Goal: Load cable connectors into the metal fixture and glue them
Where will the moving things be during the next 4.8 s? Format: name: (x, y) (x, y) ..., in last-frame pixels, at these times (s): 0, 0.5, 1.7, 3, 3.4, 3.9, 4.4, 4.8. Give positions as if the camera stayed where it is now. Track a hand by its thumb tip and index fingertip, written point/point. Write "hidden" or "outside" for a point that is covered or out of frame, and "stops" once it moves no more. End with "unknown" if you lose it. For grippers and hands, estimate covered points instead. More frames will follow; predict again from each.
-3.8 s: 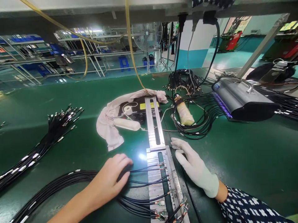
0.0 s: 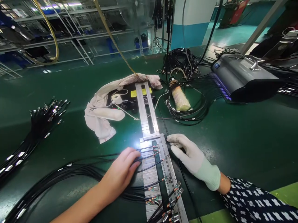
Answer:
bundle of black cables with connectors: (68, 171) (70, 169) (66, 171) (62, 175) (68, 170) (71, 167) (66, 171) (53, 181)
left hand: (137, 162)/(142, 158) (137, 159)/(148, 156) (133, 165)/(142, 162) (137, 191)/(142, 190) (140, 167)/(146, 165) (139, 168)/(149, 164) (143, 175)/(157, 164) (136, 183)/(144, 176)
right hand: (173, 147)/(167, 142) (173, 147)/(167, 142) (174, 148)/(168, 143) (174, 154)/(167, 148) (174, 152)/(167, 148) (174, 152)/(167, 148) (174, 152)/(167, 148) (177, 161)/(171, 157)

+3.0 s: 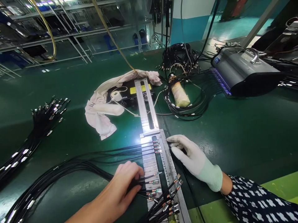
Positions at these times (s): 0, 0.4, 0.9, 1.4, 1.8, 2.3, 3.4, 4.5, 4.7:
bundle of black cables with connectors: (65, 168) (71, 164) (73, 161) (69, 165) (57, 174) (66, 167) (74, 164) (62, 171) (66, 169)
left hand: (138, 183)/(143, 183) (140, 161)/(147, 159) (139, 162)/(149, 159) (143, 169)/(157, 158) (137, 176)/(145, 170) (137, 169)/(150, 163) (134, 169)/(149, 161) (136, 172)/(148, 168) (134, 172)/(148, 167)
right hand: (174, 148)/(167, 143) (174, 147)/(167, 142) (173, 147)/(167, 142) (173, 146)/(167, 142) (177, 155)/(170, 151) (178, 154)/(171, 153) stops

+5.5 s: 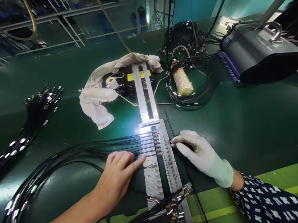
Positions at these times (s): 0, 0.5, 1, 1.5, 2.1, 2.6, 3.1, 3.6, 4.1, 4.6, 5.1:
bundle of black cables with connectors: (56, 161) (56, 160) (62, 157) (49, 166) (52, 165) (56, 162) (56, 160) (41, 170) (41, 170) (24, 189) (36, 157)
left hand: (130, 168)/(146, 160) (137, 167)/(149, 160) (142, 168)/(153, 161) (135, 174)/(149, 164) (135, 172)/(152, 166) (142, 176)/(156, 165) (135, 178)/(148, 166) (145, 165)/(156, 156) (143, 137)/(145, 124) (131, 207)/(129, 178) (86, 185)/(86, 177)
right hand: (177, 144)/(172, 144) (177, 144)/(172, 145) (177, 143)/(172, 145) (178, 146)/(172, 146) (180, 152)/(173, 153) (179, 152)/(173, 151) (179, 151)/(173, 151) (178, 149)/(171, 145) (164, 143)/(161, 139) (173, 139)/(168, 131) (176, 137)/(171, 132)

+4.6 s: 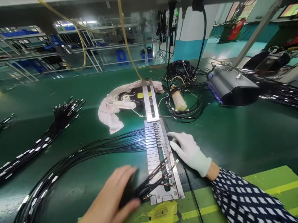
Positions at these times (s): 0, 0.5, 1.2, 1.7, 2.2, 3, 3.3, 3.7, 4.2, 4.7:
bundle of black cables with connectors: (56, 170) (59, 152) (59, 154) (66, 149) (67, 147) (84, 136) (86, 134) (89, 134) (77, 141) (73, 146)
left hand: (135, 195)/(135, 170) (98, 177)/(97, 172) (123, 167)/(129, 167) (146, 159)/(147, 152) (122, 170)/(123, 161) (144, 152)/(149, 150) (145, 153)/(150, 151) (141, 155)/(150, 151) (153, 152)/(161, 147) (145, 173)/(145, 175)
right hand: (171, 142)/(167, 136) (174, 141)/(170, 138) (174, 142)/(171, 140) (175, 142)/(170, 140) (174, 142)/(170, 140) (174, 141)/(170, 140) (174, 141)/(170, 139) (175, 141)/(171, 139) (175, 141)/(171, 140) (176, 145)/(172, 144)

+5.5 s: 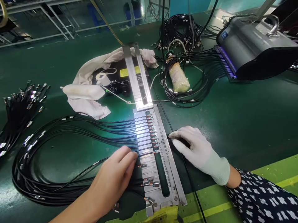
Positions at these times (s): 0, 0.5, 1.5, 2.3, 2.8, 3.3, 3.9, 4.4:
bundle of black cables with connectors: (22, 156) (31, 151) (0, 177) (31, 160) (41, 151) (19, 163) (17, 163) (21, 161)
left hand: (135, 160)/(138, 161) (137, 159)/(139, 161) (137, 161)/(148, 153) (138, 160)/(142, 157) (131, 160)/(137, 155) (126, 171)/(135, 163) (126, 170)/(136, 162) (128, 168)/(138, 163)
right hand: (175, 140)/(171, 140) (175, 140)/(171, 140) (175, 140)/(170, 141) (175, 140)/(171, 142) (177, 140)/(172, 135) (161, 151)/(162, 158) (161, 149)/(160, 158) (161, 151)/(159, 159)

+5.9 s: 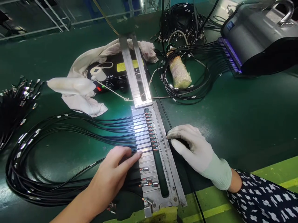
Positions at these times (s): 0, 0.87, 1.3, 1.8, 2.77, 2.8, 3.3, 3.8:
bundle of black cables with connectors: (18, 155) outside outside outside outside outside outside outside
left hand: (126, 162)/(140, 153) (121, 178)/(127, 175) (133, 165)/(145, 159) (131, 165)/(145, 157) (128, 178)/(138, 168) (128, 181)/(137, 171) (122, 177)/(125, 179) (136, 177)/(148, 168)
right hand: (173, 140)/(168, 140) (178, 145)/(172, 146) (177, 145)/(173, 148) (176, 145)/(172, 147) (181, 147)/(176, 148) stops

